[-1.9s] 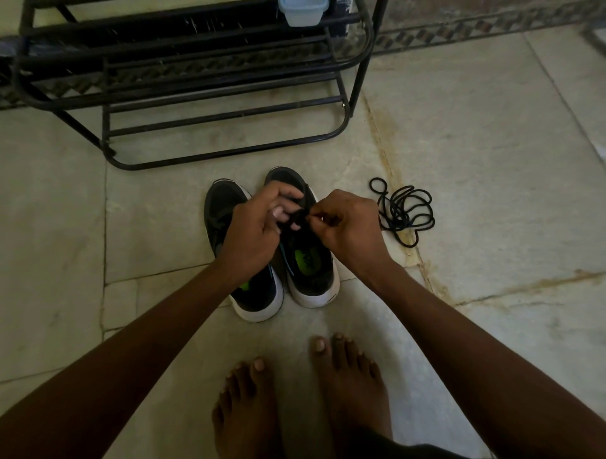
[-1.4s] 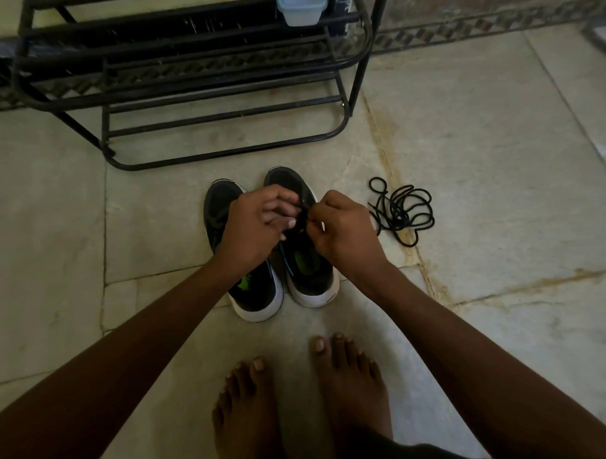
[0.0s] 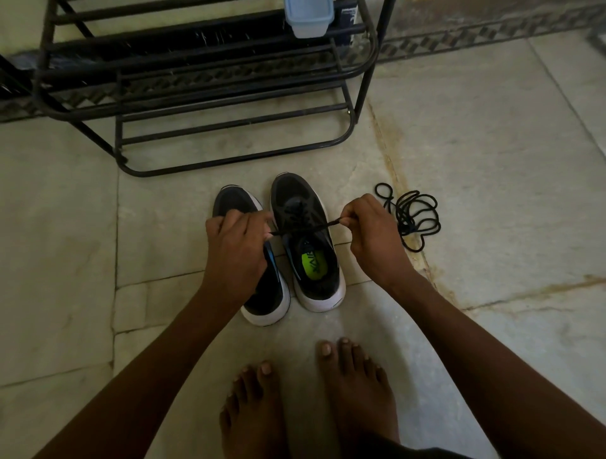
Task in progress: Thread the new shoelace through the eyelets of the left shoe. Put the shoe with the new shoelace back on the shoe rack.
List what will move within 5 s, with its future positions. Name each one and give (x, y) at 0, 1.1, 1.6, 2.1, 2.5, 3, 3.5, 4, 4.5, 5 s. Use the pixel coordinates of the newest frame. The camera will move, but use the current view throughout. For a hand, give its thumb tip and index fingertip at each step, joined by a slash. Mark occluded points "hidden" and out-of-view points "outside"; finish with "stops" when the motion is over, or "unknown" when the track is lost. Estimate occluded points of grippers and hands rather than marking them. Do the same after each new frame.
black sneaker with white sole: (254, 257) (254, 257) (254, 257) (244, 254) (203, 255) (125, 175) (8, 24) outside outside outside
black sneaker with white sole: (307, 241) (307, 241) (307, 241) (300, 239) (288, 239) (256, 162) hidden outside outside outside
left hand: (256, 242)/(264, 219) (249, 271)/(252, 242) (259, 289)/(252, 279) (254, 315)/(256, 294) (226, 305)/(229, 291) (173, 252)/(168, 223) outside outside outside outside
right hand: (350, 219)/(347, 220) (372, 234)/(357, 225) (332, 263)/(331, 251) (328, 297)/(321, 283) (318, 285)/(314, 265) (273, 197)/(260, 141) unknown

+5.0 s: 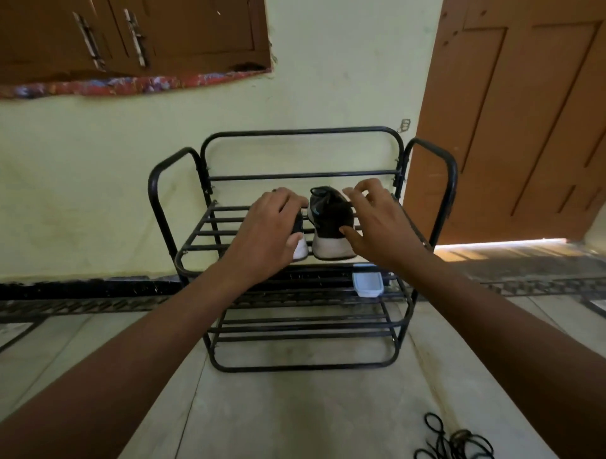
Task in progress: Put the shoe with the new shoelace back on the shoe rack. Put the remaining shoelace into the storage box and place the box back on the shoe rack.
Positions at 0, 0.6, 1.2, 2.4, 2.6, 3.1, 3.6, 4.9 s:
black sneaker with white sole: (297, 232) (274, 229) stops
small white plastic box: (369, 290) (367, 289) (367, 318) (337, 443) (337, 453) outside outside (331, 444)
blue plastic lid: (367, 279) (366, 281) (366, 311) (339, 438) (338, 448) (347, 455) (354, 454) outside
left hand: (300, 237)/(304, 205) (355, 279)/(347, 292) (340, 311)/(350, 310) (330, 411)/(350, 419) (331, 420)/(345, 422) (336, 421)/(346, 423) (344, 420)/(353, 423) (335, 433)/(325, 429)
right hand: (344, 232)/(348, 195) (377, 284)/(385, 286) (381, 318)/(385, 320) (346, 438)/(356, 419) (344, 446)/(360, 431) (352, 451)/(359, 424) (358, 445)/(356, 412) outside/(349, 441)

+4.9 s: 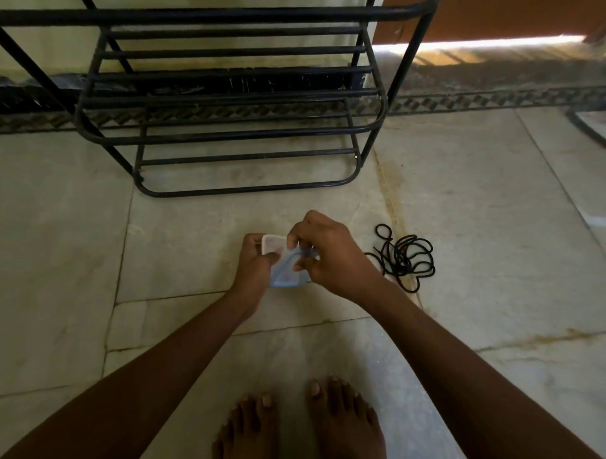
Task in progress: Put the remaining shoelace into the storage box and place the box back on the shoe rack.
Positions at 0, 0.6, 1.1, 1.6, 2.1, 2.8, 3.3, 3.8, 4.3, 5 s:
loose black shoelace: (404, 256) (404, 256) (405, 257) (389, 263) (392, 266) (368, 248) (269, 257) (235, 270) (243, 271) (262, 266)
small white plastic box: (276, 254) (265, 264) stops
blue plastic lid: (292, 269) (327, 283) (329, 295) stops
left hand: (282, 244)/(273, 242) (262, 257)/(250, 247) (322, 271)/(331, 252) (350, 277)/(373, 228) (358, 281)/(390, 247) (341, 242)/(349, 238) (260, 253)/(267, 237) (225, 271)/(232, 253) (244, 257)/(248, 257) (264, 271)/(262, 273)
right hand: (301, 268)/(293, 250) (329, 326)/(320, 297) (390, 274)/(396, 255) (384, 260)/(385, 245) (364, 288)/(391, 265) (358, 255)/(357, 252) (276, 259)/(281, 259) (265, 270)/(264, 266) (273, 266)/(271, 263) (303, 245)/(276, 223)

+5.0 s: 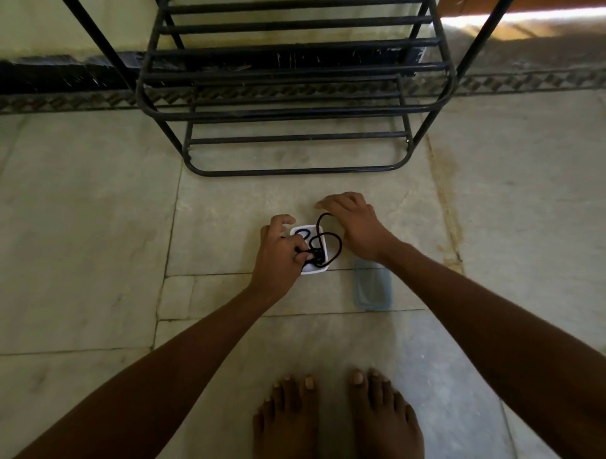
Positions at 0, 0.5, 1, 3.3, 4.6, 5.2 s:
loose black shoelace: (317, 248) (312, 249) (307, 249) (313, 253) (318, 255) (318, 264)
left hand: (307, 255)/(305, 257) (301, 258)/(295, 231) (286, 274)/(290, 227) (299, 271)/(308, 264) (315, 273)/(317, 271) (311, 275)/(311, 275)
right hand: (350, 230)/(323, 207) (339, 229)/(336, 230) (326, 220)/(322, 220) (315, 240)/(310, 239) (342, 261)/(333, 256) (326, 253)/(325, 254)

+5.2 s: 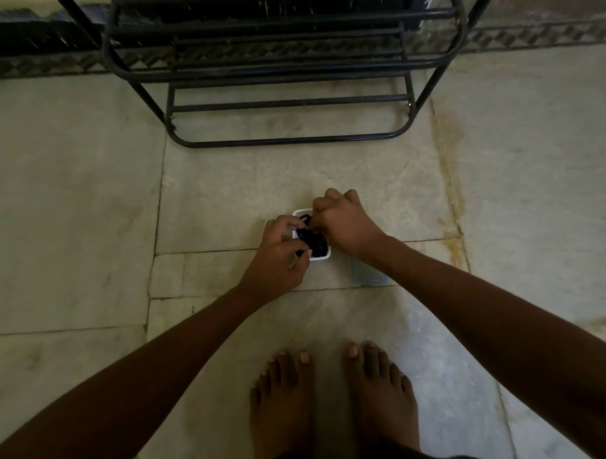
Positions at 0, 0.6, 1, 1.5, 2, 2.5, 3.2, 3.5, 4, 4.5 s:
blue plastic lid: (367, 274) (367, 274) (367, 274) (367, 274) (367, 274) (367, 274) (367, 274) (367, 274) (367, 274) (355, 242)
left hand: (306, 252)/(305, 251) (303, 249)/(303, 244) (304, 243)/(294, 231) (310, 232)/(302, 218) (292, 228)/(301, 225) (297, 232)/(303, 228) (298, 229)/(300, 231) (294, 232)/(299, 231) (296, 239)/(306, 236) (298, 241)/(302, 237)
right hand: (321, 228)/(320, 229) (323, 233)/(320, 227) (330, 235)/(330, 234) (330, 229)/(329, 232) (322, 238)/(327, 240) (319, 243)/(319, 242) (325, 236)/(317, 225) (331, 232)/(325, 227) (344, 256)/(367, 221) (352, 254)/(364, 242)

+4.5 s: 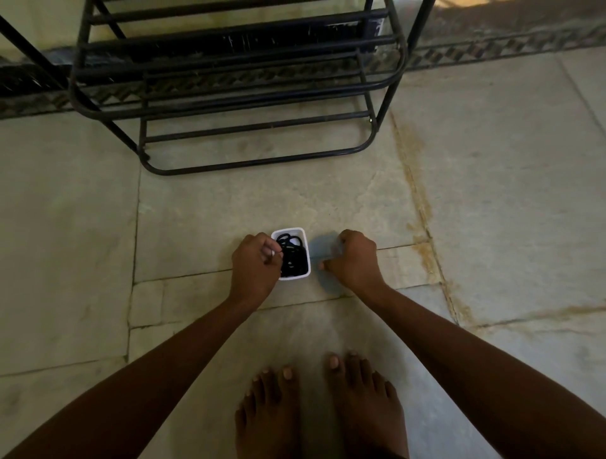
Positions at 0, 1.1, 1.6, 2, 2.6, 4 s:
small white plastic box: (292, 254) (293, 253) (292, 251) (295, 250) (292, 237) (339, 18)
blue plastic lid: (328, 254) (280, 251) (287, 250) (289, 250) (273, 232) outside
left hand: (274, 257)/(277, 254) (279, 243)/(269, 235) (281, 244)/(270, 218) (293, 268)/(271, 221) (292, 257)/(282, 219) (334, 37)/(322, 3)
right hand: (327, 266)/(338, 253) (302, 259)/(302, 224) (298, 256)/(299, 213) (304, 254)/(302, 217) (307, 244)/(304, 206) (364, 22)/(356, 17)

